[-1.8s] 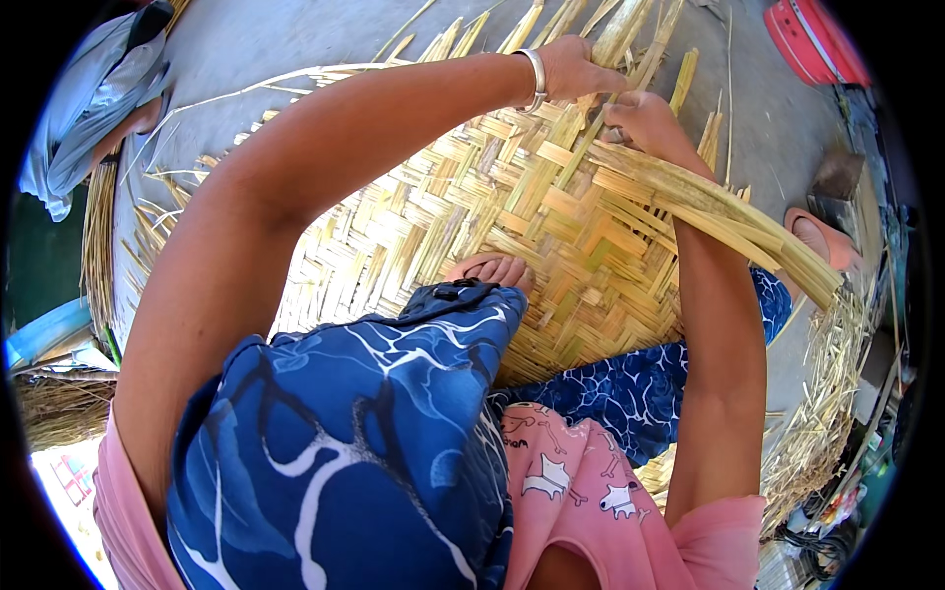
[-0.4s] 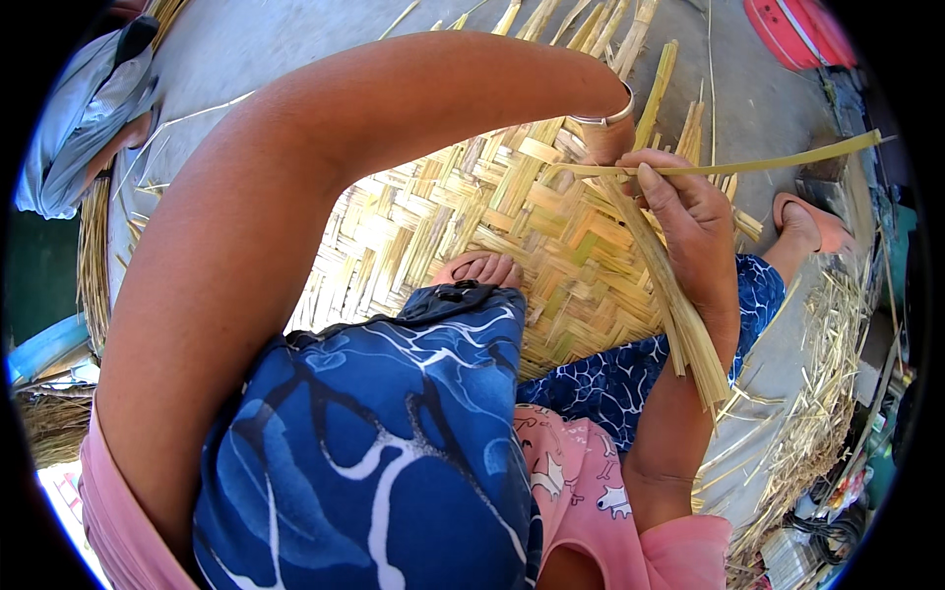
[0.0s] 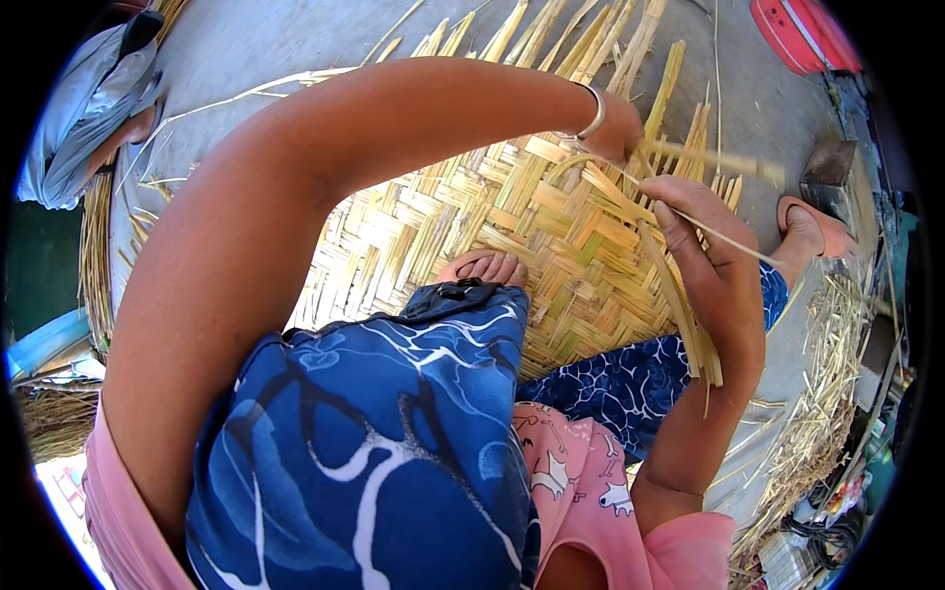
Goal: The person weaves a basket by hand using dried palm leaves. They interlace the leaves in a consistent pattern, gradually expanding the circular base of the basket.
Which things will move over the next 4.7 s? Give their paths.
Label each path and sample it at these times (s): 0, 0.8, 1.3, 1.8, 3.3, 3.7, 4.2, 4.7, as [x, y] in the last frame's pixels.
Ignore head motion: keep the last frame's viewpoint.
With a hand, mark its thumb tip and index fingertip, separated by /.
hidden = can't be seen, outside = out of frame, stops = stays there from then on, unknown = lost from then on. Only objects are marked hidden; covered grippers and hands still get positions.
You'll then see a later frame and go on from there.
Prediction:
bunch of dried palm leaf strips: [679, 295] [638, 35] [645, 52] [630, 47] [687, 94] [645, 73] [644, 79] [732, 116]
left hand: [618, 164]/[614, 156] [627, 91]/[602, 94] [633, 100]/[603, 123] [626, 95]/[604, 114] [624, 100]/[619, 110] [617, 95]/[605, 105] [622, 97]/[608, 104] [605, 156]/[606, 147]
right hand: [664, 214]/[659, 192] [658, 171]/[658, 156] [631, 78]/[623, 85] [615, 69]/[611, 78] [649, 117]/[653, 124] [629, 80]/[633, 91] [635, 79]/[627, 79] [642, 135]/[637, 123]

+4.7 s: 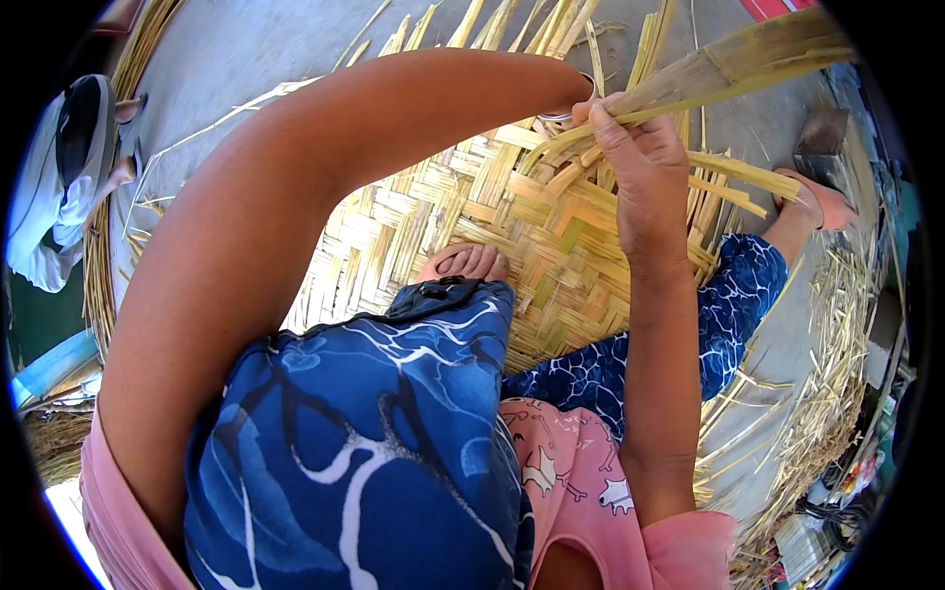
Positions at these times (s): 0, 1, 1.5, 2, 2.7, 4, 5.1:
bunch of dried palm leaf strips: [701, 81] [706, 87] [718, 136] [595, 62] [682, 106] [694, 127] [604, 60]
left hand: [584, 140]/[585, 131] [584, 158]/[587, 154] [589, 145]/[595, 142] [569, 125]/[553, 119] [592, 152]/[581, 134] [587, 155]/[576, 126] [576, 116]/[560, 100]
right hand: [604, 111]/[599, 100] [576, 137]/[576, 116] [596, 146]/[588, 131] [622, 75]/[613, 74] [622, 133]/[643, 122] [547, 304]/[537, 315] [566, 128]/[564, 118]

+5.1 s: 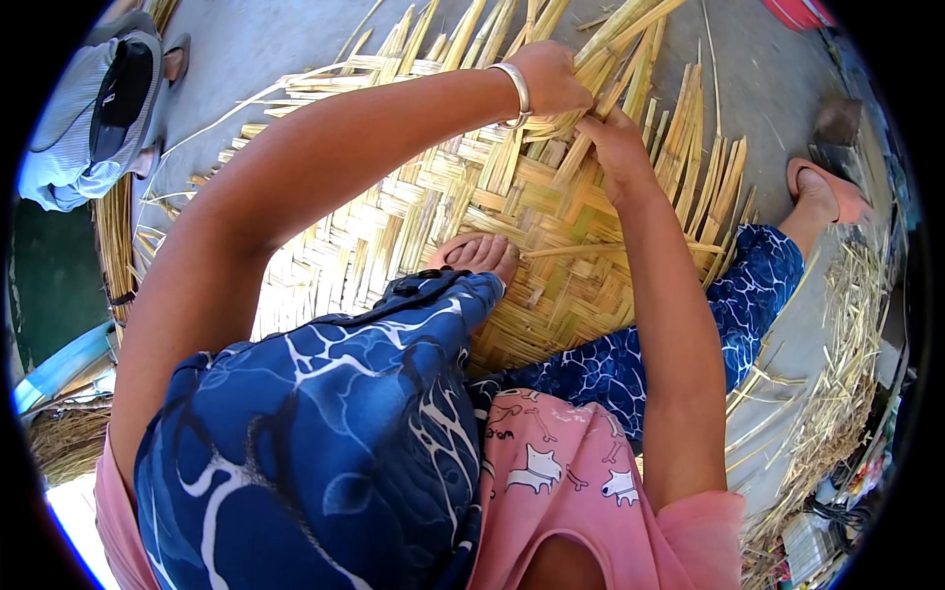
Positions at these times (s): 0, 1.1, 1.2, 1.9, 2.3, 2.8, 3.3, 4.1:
bunch of dried palm leaf strips: [613, 44] [656, 37] [661, 40] [697, 62] [700, 68] [714, 95] [676, 135] [669, 151]
left hand: [586, 101]/[569, 85] [596, 114]/[582, 96] [599, 119]/[583, 99] [607, 123]/[589, 116] [599, 129]/[579, 118] [609, 139]/[605, 118] [588, 83]/[594, 75] [612, 122]/[611, 99]
right hand: [576, 114]/[574, 104] [577, 112]/[574, 102] [578, 112]/[576, 102] [579, 170]/[572, 169] [565, 141]/[557, 132] [523, 133]/[527, 113] [521, 129]/[526, 114] [527, 138]/[529, 142]

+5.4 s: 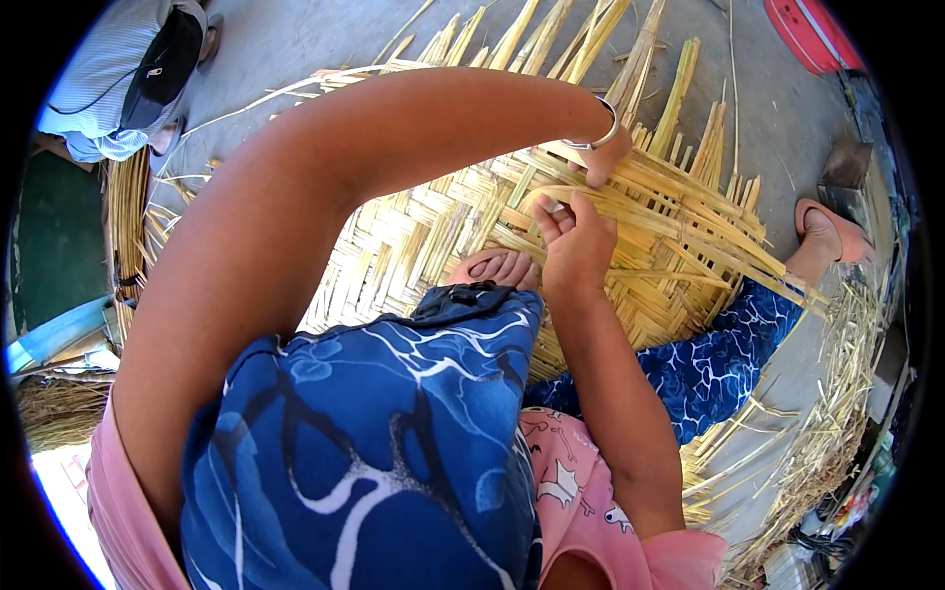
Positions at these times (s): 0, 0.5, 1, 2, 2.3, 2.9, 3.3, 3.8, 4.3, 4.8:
bunch of dried palm leaf strips: [687, 209] [682, 202] [682, 208] [681, 208] [683, 209] [697, 203] [689, 191] [691, 190] [709, 210] [698, 183]
left hand: [588, 184]/[587, 169] [593, 182]/[602, 166] [601, 169]/[610, 151] [583, 185]/[593, 168] [572, 183]/[584, 169] [585, 165]/[608, 151] [601, 170]/[615, 152] [593, 176]/[605, 159] [580, 171]/[596, 163] [660, 150]/[621, 143]
right hand: [577, 192]/[580, 198] [576, 198]/[578, 202] [578, 193]/[579, 193] [580, 197]/[576, 189] [576, 196]/[575, 189] [577, 178]/[576, 173] [575, 176]/[575, 178] [573, 175]/[571, 172] [561, 171]/[566, 161] [618, 194]/[612, 182]

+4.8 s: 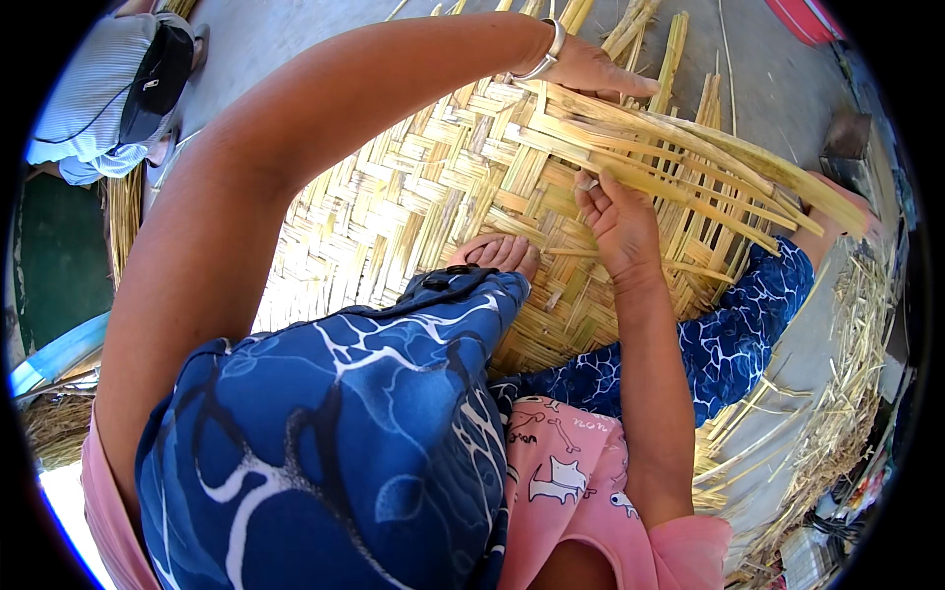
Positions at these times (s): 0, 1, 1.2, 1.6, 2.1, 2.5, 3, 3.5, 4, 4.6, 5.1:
bunch of dried palm leaf strips: [694, 155] [550, 298] [553, 302] [493, 303] [479, 301] [516, 290] [666, 215] [680, 227] [696, 168] [673, 210] [688, 204]
left hand: [651, 121]/[611, 119] [575, 155]/[567, 145] [581, 141]/[569, 125] [581, 127]/[562, 114] [581, 112]/[570, 101] [584, 116]/[571, 111] [575, 143]/[576, 125] [562, 142]/[567, 126] [586, 109]/[582, 100] [586, 123]/[572, 107] [612, 118]/[575, 112]
right hand: [611, 171]/[605, 159] [644, 158]/[634, 140] [627, 130]/[627, 113] [600, 100]/[618, 94] [591, 97]/[592, 95] [608, 106]/[602, 93] [617, 104]/[608, 92] [632, 176]/[629, 164] [627, 161]/[642, 167] [605, 168]/[601, 164] [608, 180]/[616, 184]

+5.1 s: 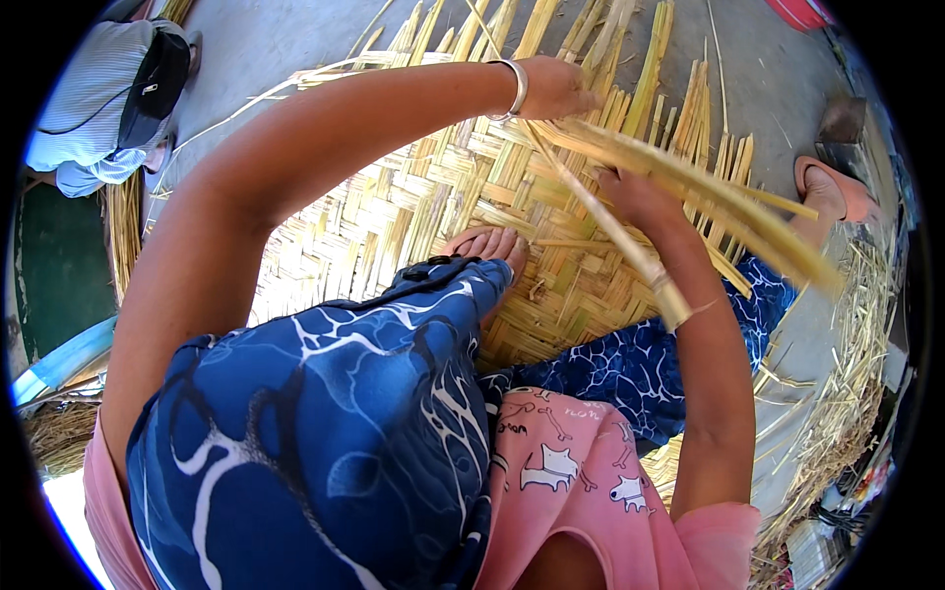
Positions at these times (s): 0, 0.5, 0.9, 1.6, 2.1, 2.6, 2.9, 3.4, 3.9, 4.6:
bunch of dried palm leaf strips: [679, 192] [688, 217] [679, 210] [683, 164] [685, 153] [660, 140] [658, 133] [680, 109] [682, 142] [677, 58]
left hand: [599, 109]/[563, 104] [625, 168]/[624, 156] [628, 166]/[605, 157] [654, 113]/[607, 124] [634, 84]/[609, 86] [545, 48]/[525, 45] [552, 60]/[549, 53] [590, 81]/[584, 83] [591, 114]/[601, 84] [582, 106]/[572, 95]
right hand: [597, 170]/[607, 175] [654, 202]/[651, 201] [618, 181]/[624, 178] [612, 168]/[615, 144] [640, 161]/[643, 137] [609, 172]/[621, 141] [601, 141]/[598, 124] [571, 84]/[562, 81] [591, 117]/[578, 111] [606, 138]/[595, 130]

